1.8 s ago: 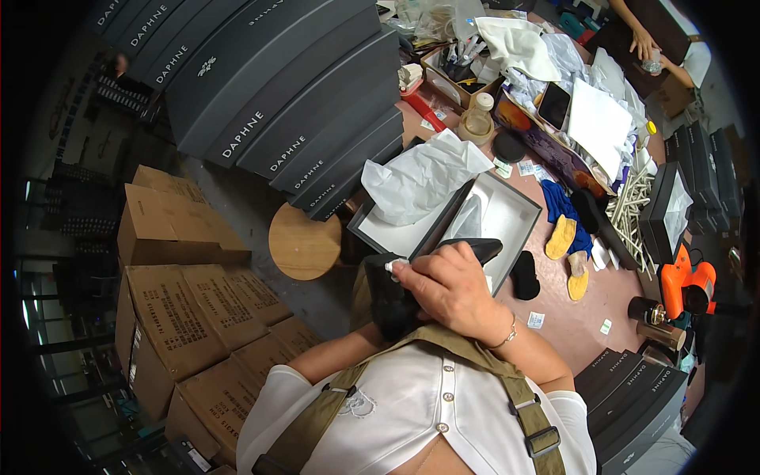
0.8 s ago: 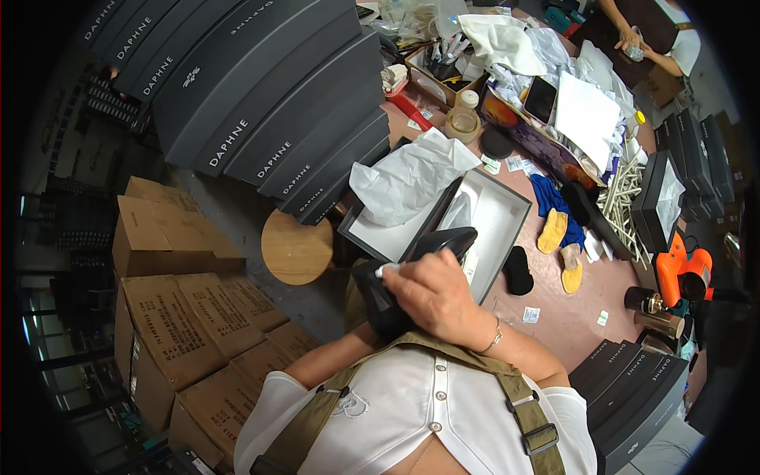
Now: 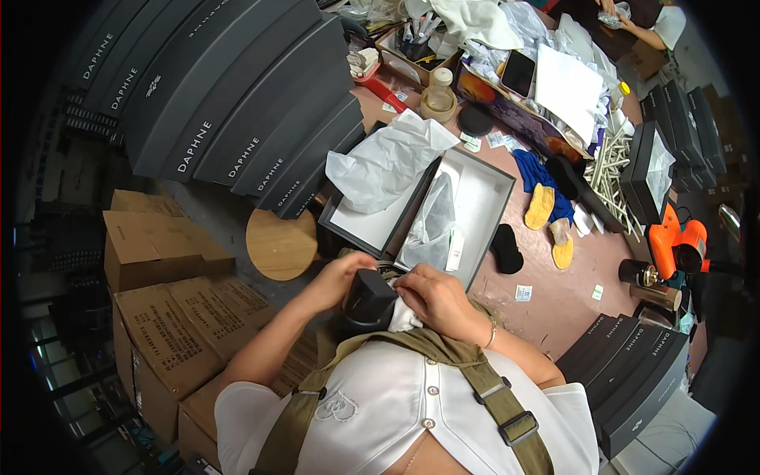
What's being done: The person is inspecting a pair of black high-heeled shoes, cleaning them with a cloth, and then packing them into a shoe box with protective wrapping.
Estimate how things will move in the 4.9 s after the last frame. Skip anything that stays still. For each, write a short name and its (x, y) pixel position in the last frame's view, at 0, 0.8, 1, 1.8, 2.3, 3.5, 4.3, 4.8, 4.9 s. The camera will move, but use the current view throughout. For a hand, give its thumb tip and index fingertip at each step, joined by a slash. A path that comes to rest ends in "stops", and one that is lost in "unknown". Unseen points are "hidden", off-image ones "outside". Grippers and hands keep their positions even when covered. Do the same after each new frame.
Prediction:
black high-heeled shoe: (369, 302) (381, 305) (379, 306) (385, 302) (384, 301) (390, 303) (377, 151) stops
white cleaning cloth: (404, 312) (391, 286) (402, 292) (406, 290) (399, 287) (386, 268) (522, 194) stops
white translucent shoe bag: (432, 223) (432, 223) (432, 223) (432, 223) (432, 223) (432, 223) (434, 221) (449, 225) (464, 232)
left hand: (367, 269)/(378, 266) (391, 312)/(390, 244) (391, 314)/(389, 251) (398, 313)/(393, 249) (400, 314)/(395, 249) (338, 269)/(386, 247) (418, 223)/(408, 190) (460, 248)/(432, 175) (472, 258)/(442, 181)
right hand: (402, 293)/(400, 286) (411, 305)/(393, 288) (419, 314)/(401, 297) (423, 308)/(406, 293) (417, 308)/(400, 290) (407, 283)/(387, 269) (434, 230)/(447, 216) (460, 228)/(444, 225) (476, 239)/(453, 238)

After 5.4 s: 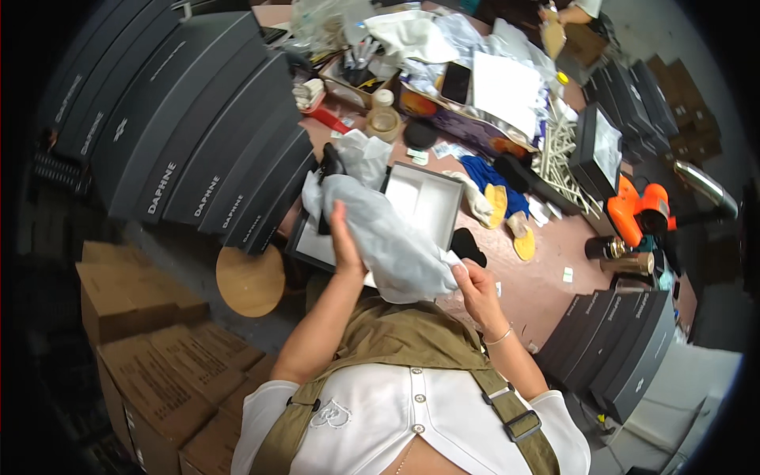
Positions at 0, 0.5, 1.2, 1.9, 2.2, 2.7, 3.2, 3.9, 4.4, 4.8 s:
black high-heeled shoe: hidden hidden (415, 188) (449, 218) (398, 254) (367, 257) (371, 276) (334, 251) (319, 228) (344, 243)
white translucent shoe bag: (386, 241) (386, 221) (378, 196) (399, 263) stops
left hand: (335, 201)/(362, 194) (306, 194)/(343, 167) (253, 273)/(233, 245) (416, 257)/(408, 216) (367, 216)/(386, 204) (328, 211)/(358, 216) (331, 228)/(361, 231) (289, 214)/(315, 207) (249, 254)/(314, 163) (281, 292)/(326, 166)
right hand: (453, 269)/(445, 276) (457, 276)/(441, 272) (410, 220)/(446, 198) (451, 225)/(449, 211) (417, 261)/(415, 252) (411, 267)/(419, 265) (371, 272)/(371, 267) (419, 242)/(415, 217) (418, 224)/(328, 214) (439, 246)/(347, 216)

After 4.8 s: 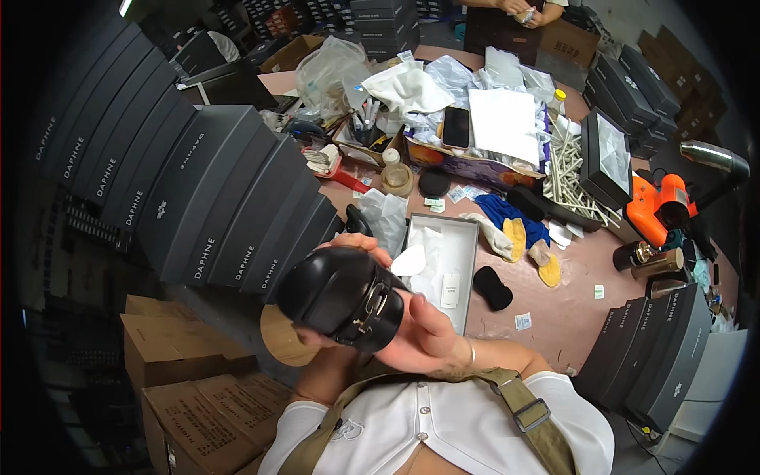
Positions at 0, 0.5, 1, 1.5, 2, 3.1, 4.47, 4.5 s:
black high-heeled shoe: (344, 299) (384, 347) (410, 326) (448, 345) (447, 345) (432, 333) (391, 313) (391, 314)
flat white toe insert: (408, 261) (408, 261) (408, 261) (408, 261) (408, 261) (408, 261) (432, 252) (434, 251)
left hand: (298, 338)/(323, 242) (425, 340)/(368, 309) (369, 410)/(364, 315) (395, 399)/(404, 399) (396, 386)/(411, 371) (381, 357)/(390, 347) (362, 271)/(397, 273) (362, 283)/(399, 283)
right hand: (423, 294)/(350, 276) (406, 360)/(373, 336) (422, 326)/(379, 314) (446, 411)/(406, 390) (477, 376)/(413, 355) (433, 334)/(406, 335) (428, 263)/(432, 253) (431, 263)/(436, 257)

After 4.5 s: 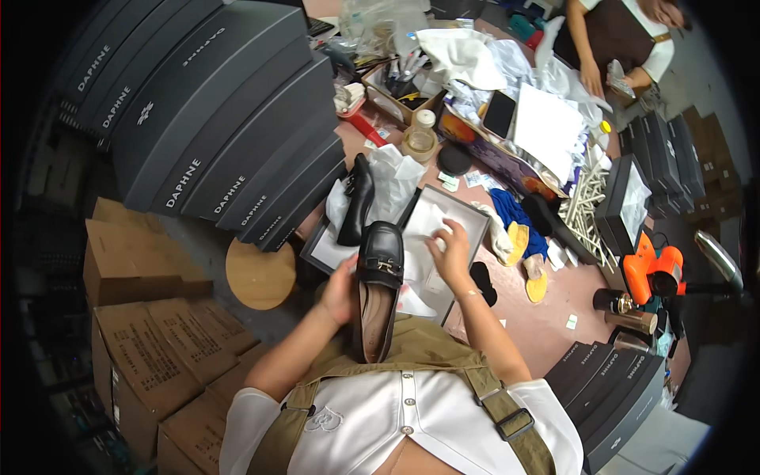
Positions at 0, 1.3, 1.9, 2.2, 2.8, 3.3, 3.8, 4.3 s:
black high-heeled shoe: (378, 289) (360, 290) (382, 291) (386, 295) (388, 290) (385, 289) (380, 266) (375, 277)
crumpled white paper stuffing: (417, 268) (410, 268) (388, 314) (396, 305) hidden hidden hidden hidden
left hand: (354, 247)/(394, 257) (328, 260)/(374, 271) (343, 265)/(389, 268) (352, 272)/(393, 273) (376, 285)/(397, 278) (387, 293)/(389, 266) (399, 299)/(388, 255) (392, 306)/(385, 277)
right hand: (428, 241)/(435, 237) (413, 279)/(416, 256) (391, 325)/(399, 305) (395, 308)/(404, 291) (388, 286)/(398, 238) (393, 279)/(394, 227) (403, 330)/(391, 306) (396, 316)/(393, 300)

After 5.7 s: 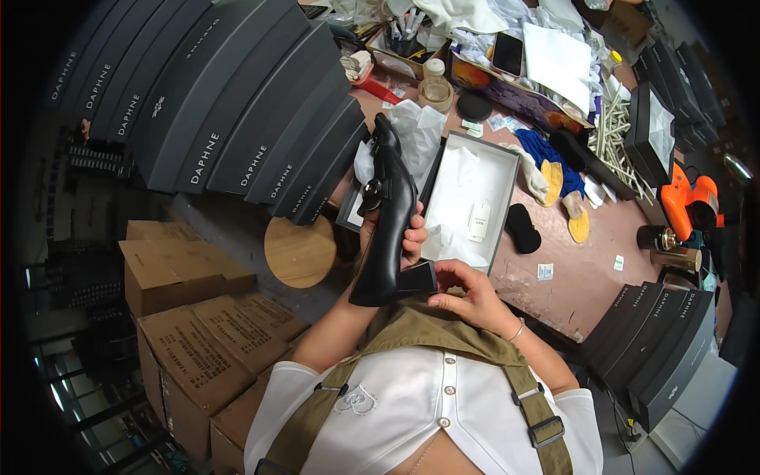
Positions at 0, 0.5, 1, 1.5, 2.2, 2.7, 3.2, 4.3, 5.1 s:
black high-heeled shoe: (389, 226) (421, 218) (416, 184) (403, 156) (381, 169) (371, 178) (383, 184) (417, 196) (414, 196)
white cleaning cloth: (531, 173) (531, 173) (531, 173) (531, 173) (531, 173) (531, 173) (531, 173) (531, 173) (538, 201)
black polishing sponge: (522, 228) (522, 228) (520, 215) (474, 105) (431, 171) (417, 183) (458, 200) (523, 236) (523, 236)
left hand: (375, 208)/(416, 205) (387, 223)/(423, 213) (423, 206)/(420, 193) (417, 170)/(408, 158) (395, 177)/(391, 167) (385, 190)/(388, 180) (393, 195)/(403, 178) (412, 198)/(432, 196) (434, 213)/(434, 203)
right hand: (430, 305)/(432, 268) (447, 289)/(448, 250) (519, 230)/(529, 214) (479, 113)/(477, 103) (436, 190)/(433, 171) (427, 208)/(423, 193) (467, 179)/(448, 181) (526, 212)/(529, 202) (533, 192)/(528, 190)

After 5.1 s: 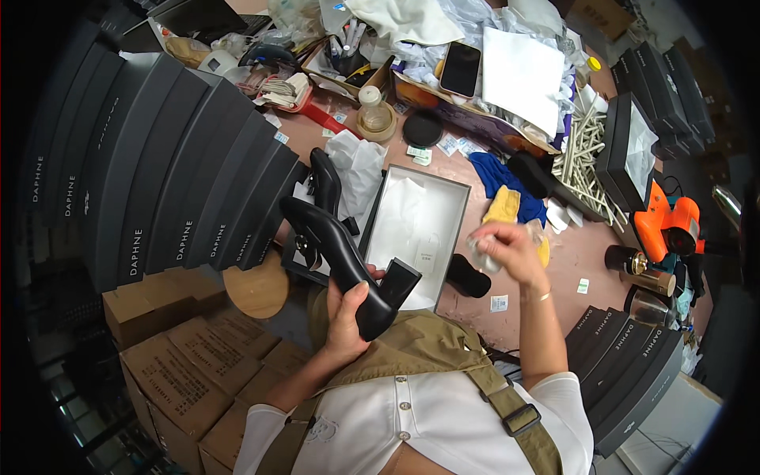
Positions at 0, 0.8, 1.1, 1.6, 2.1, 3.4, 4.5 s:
black high-heeled shoe: (341, 261) (315, 285) (315, 284) (324, 278) (323, 267) (305, 258) (299, 249)
white cleaning cloth: (484, 251) (389, 304) (387, 302) (390, 283) (477, 222) stops
black polishing sponge: (468, 277) (468, 277) (468, 277) (468, 277) (461, 277) (383, 303) (452, 276)
left hand: (360, 283)/(364, 263) (348, 314)/(340, 279) (346, 314)/(336, 279) (354, 311)/(346, 277) (347, 290)/(342, 264) (329, 294)/(335, 257) (280, 260)/(332, 251)
right hand: (478, 243)/(473, 239) (394, 323)/(389, 310) (394, 320)/(386, 310) (399, 298)/(392, 285) (466, 272)/(470, 254) (386, 284)/(376, 264) (451, 285)/(457, 266)

